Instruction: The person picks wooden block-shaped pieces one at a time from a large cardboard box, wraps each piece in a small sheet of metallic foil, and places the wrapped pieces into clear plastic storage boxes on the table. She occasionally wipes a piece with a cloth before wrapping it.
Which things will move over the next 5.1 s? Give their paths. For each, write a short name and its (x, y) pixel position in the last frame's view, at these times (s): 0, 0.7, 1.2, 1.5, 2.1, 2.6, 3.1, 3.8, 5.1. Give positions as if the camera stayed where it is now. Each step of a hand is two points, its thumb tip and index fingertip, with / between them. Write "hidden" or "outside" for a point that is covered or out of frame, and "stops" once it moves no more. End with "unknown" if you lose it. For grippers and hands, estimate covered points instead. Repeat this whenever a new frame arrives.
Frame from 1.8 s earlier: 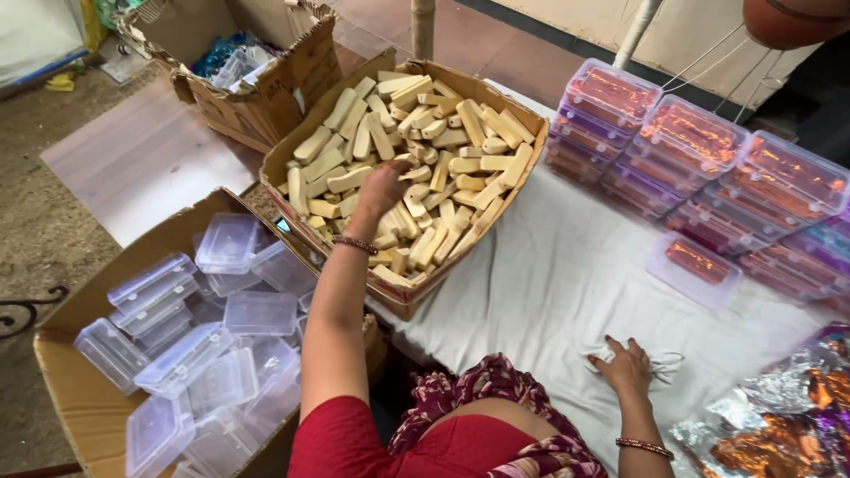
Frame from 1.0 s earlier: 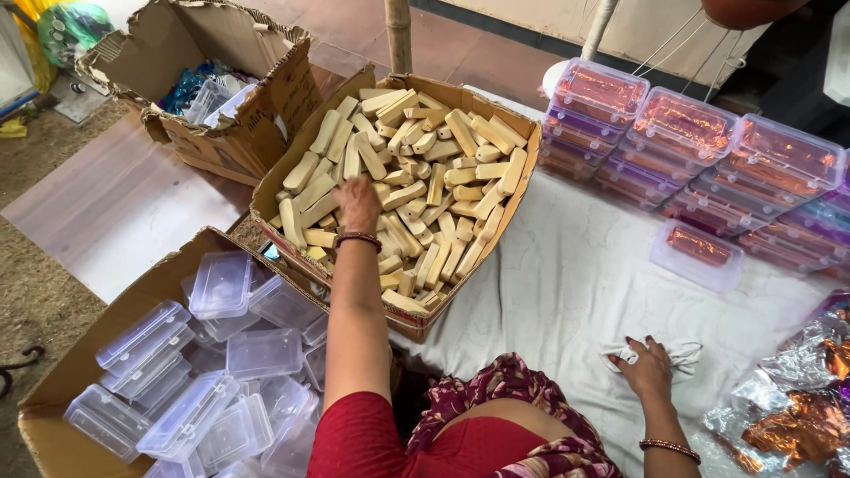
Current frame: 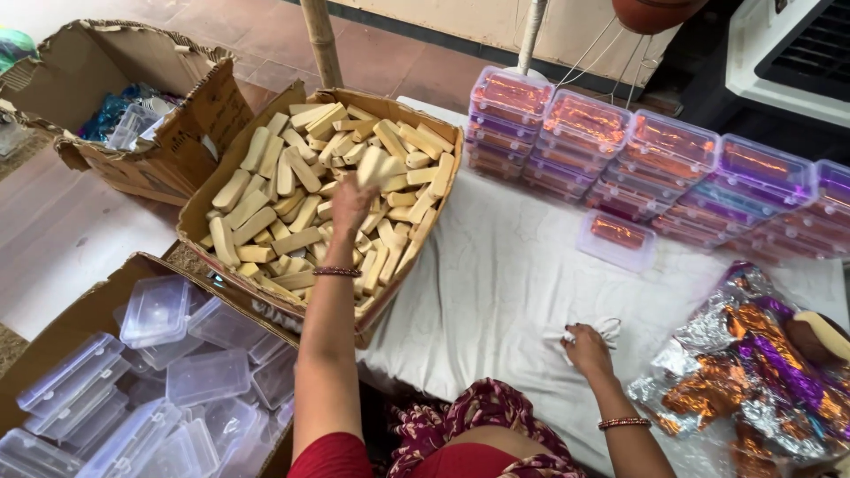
white wiping cloth: (595, 336) (599, 319) (646, 293) (626, 301) (647, 298) (656, 305) (632, 309) (643, 318) (631, 330)
pale wooden block: (368, 167) (541, 294) (596, 304) (589, 316) (600, 317) (602, 318) (585, 312) (586, 334) (588, 342)
pale wooden block: (384, 173) (611, 372) stops
left hand: (377, 188)/(358, 178) (548, 302)/(536, 289) (593, 295)/(597, 295) (594, 288)/(602, 299) (601, 307)/(604, 300) (596, 309)/(605, 306) (585, 302)/(591, 297) (590, 317)/(598, 320) (594, 331)/(593, 332)
right hand: (560, 340)/(568, 326) (606, 325)/(604, 307) (634, 290)/(639, 272) (604, 299)/(619, 278) (639, 300)/(644, 283) (647, 303)/(648, 292) (622, 318)/(622, 302) (622, 311)/(636, 297) (610, 327)/(631, 310)

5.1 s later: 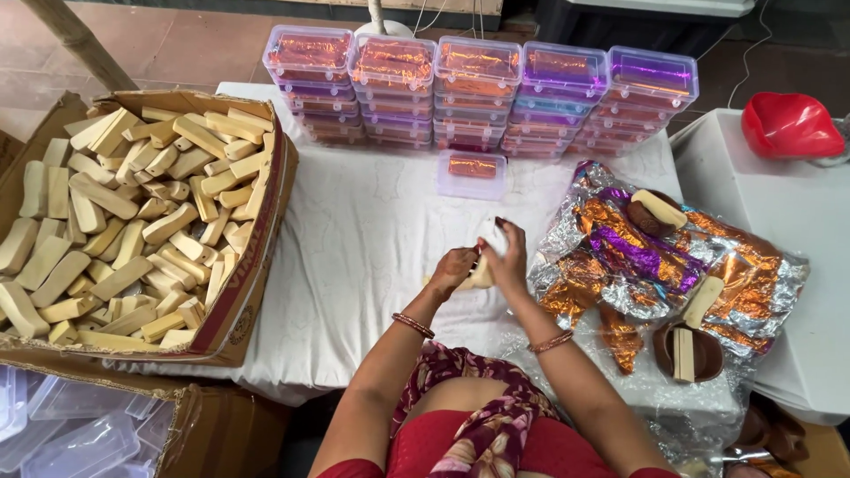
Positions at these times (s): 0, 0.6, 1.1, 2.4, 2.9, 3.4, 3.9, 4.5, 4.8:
white wiping cloth: (491, 236) (471, 249) (480, 253) (499, 244) (484, 244) (461, 260) (449, 271) (463, 265) (446, 271)
pale wooden block: (475, 263) hidden hidden (475, 269) (468, 270) (468, 265) (468, 260) (451, 271) (462, 261)
left hand: (477, 250)/(479, 252) (451, 242)/(466, 241) (459, 245)/(467, 242) (469, 250)/(481, 247) (464, 251)/(474, 247) (457, 250)/(466, 252) (455, 256)/(465, 259) (429, 264)/(448, 266) (426, 261)/(451, 263)
right hand: (479, 241)/(496, 219) (455, 260)/(458, 232) (463, 257)/(468, 233) (501, 246)/(498, 227) (483, 250)/(475, 247) (447, 279)/(449, 252) (443, 286)/(440, 252) (465, 269)/(458, 257) (455, 283)/(439, 269)

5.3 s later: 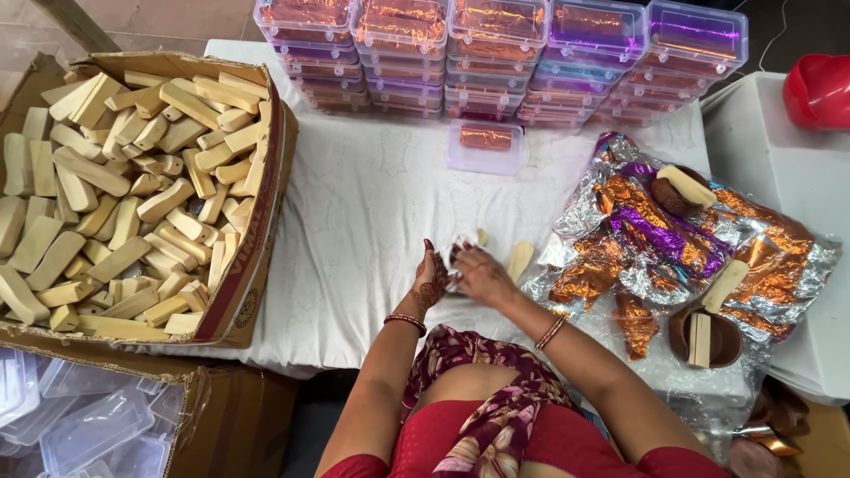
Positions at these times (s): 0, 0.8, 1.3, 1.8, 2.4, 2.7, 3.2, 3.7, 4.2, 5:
white wiping cloth: (457, 256) (458, 254) (476, 248) (486, 243) (464, 253) (485, 241) (487, 244) (475, 243) (461, 250) (469, 247)
pale wooden block: (473, 243) (476, 248) (463, 257) (467, 254) (466, 255) (466, 257) (465, 256) (460, 257) (473, 245) (458, 259)
right hand: (451, 279)/(454, 268) (459, 265)/(445, 261) (474, 257)/(463, 246) (482, 251)/(479, 236) (466, 264)/(452, 255) (486, 248)/(479, 237) (474, 247)/(476, 249) (462, 252)/(465, 243) (459, 266)/(448, 258) (461, 255)/(459, 246)

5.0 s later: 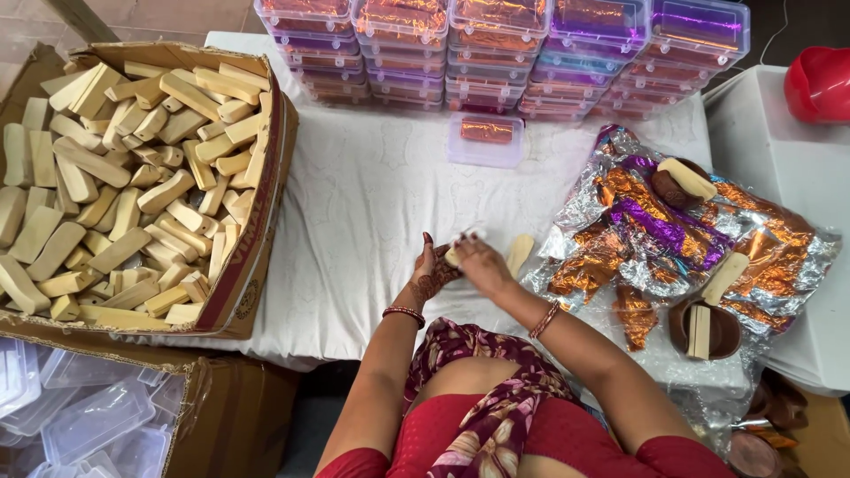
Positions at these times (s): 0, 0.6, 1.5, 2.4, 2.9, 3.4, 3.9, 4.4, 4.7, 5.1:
pale wooden block: (458, 252) (457, 250) (460, 247) (456, 253) (461, 246) (463, 235) stops
left hand: (425, 233)/(456, 245) (425, 234)/(452, 245) (429, 234)/(454, 245) (432, 239)/(450, 248) (459, 252)/(458, 247) (455, 245)/(441, 205) (457, 245)/(442, 198) (459, 249)/(446, 200) (456, 246)/(444, 199) (458, 252)/(444, 213)
right hand: (461, 248)/(459, 239) (465, 246)/(455, 236) (470, 242)/(464, 233) (478, 245)/(462, 233) (492, 240)/(475, 224) (477, 256)/(458, 238) (471, 251)/(464, 235) (497, 250)/(481, 226) (489, 249)/(474, 229) (492, 250)/(474, 233)

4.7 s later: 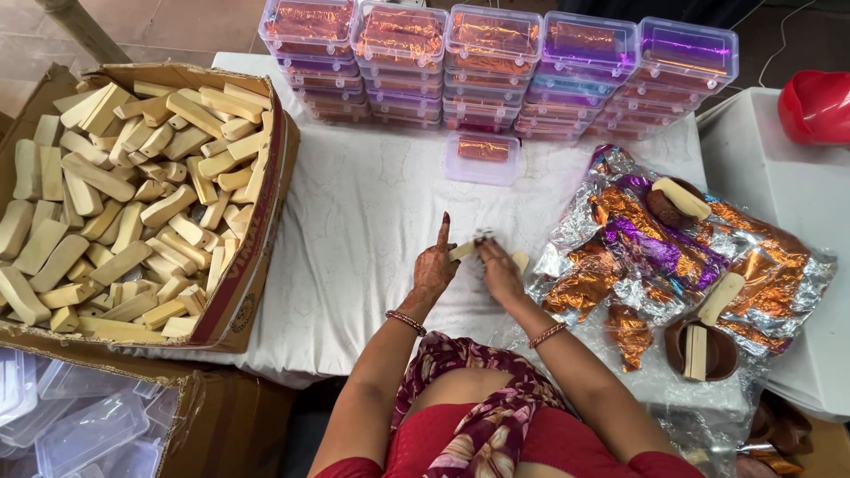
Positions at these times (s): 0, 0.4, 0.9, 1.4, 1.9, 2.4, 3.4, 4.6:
white wiping cloth: (482, 247) (478, 250) (483, 223) (470, 234) (472, 232) (490, 224) (494, 212) (496, 225)
left hand: (455, 260)/(444, 213) (457, 266)/(443, 227) (438, 240)/(450, 235) (448, 231)/(466, 230) (450, 232)/(466, 237) (455, 226)/(472, 229) (463, 234)/(473, 227) (463, 234)/(476, 229)
right hand: (487, 263)/(473, 243) (490, 265)/(473, 247) (486, 240)/(471, 233) (460, 258)/(458, 237) (455, 248)/(464, 217) (477, 228)/(484, 209) (488, 220)/(489, 198) (498, 214)/(494, 200)

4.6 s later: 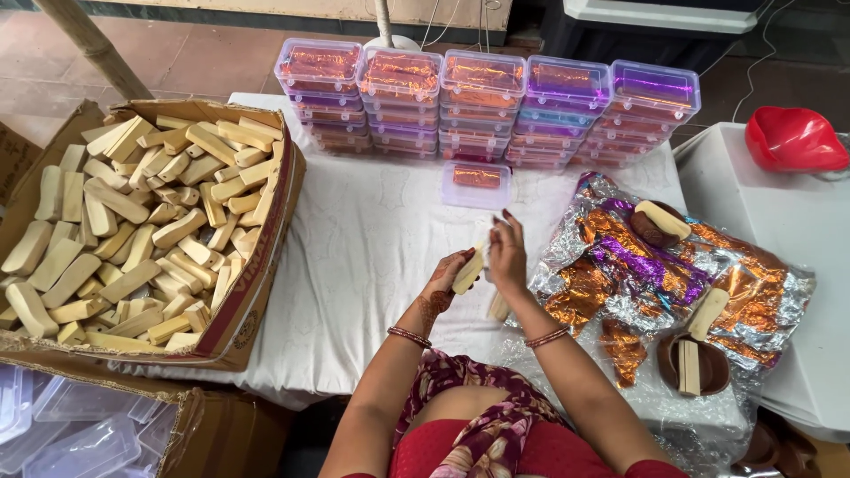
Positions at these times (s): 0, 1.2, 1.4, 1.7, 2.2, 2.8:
white wiping cloth: (493, 244) (458, 258) (482, 238) (465, 253) (464, 268) (497, 253)
right hand: (494, 234)/(489, 222) (444, 268)/(445, 247) (473, 241)/(479, 218) (450, 271)/(442, 254) (456, 281)/(449, 257) (500, 238)/(502, 223)

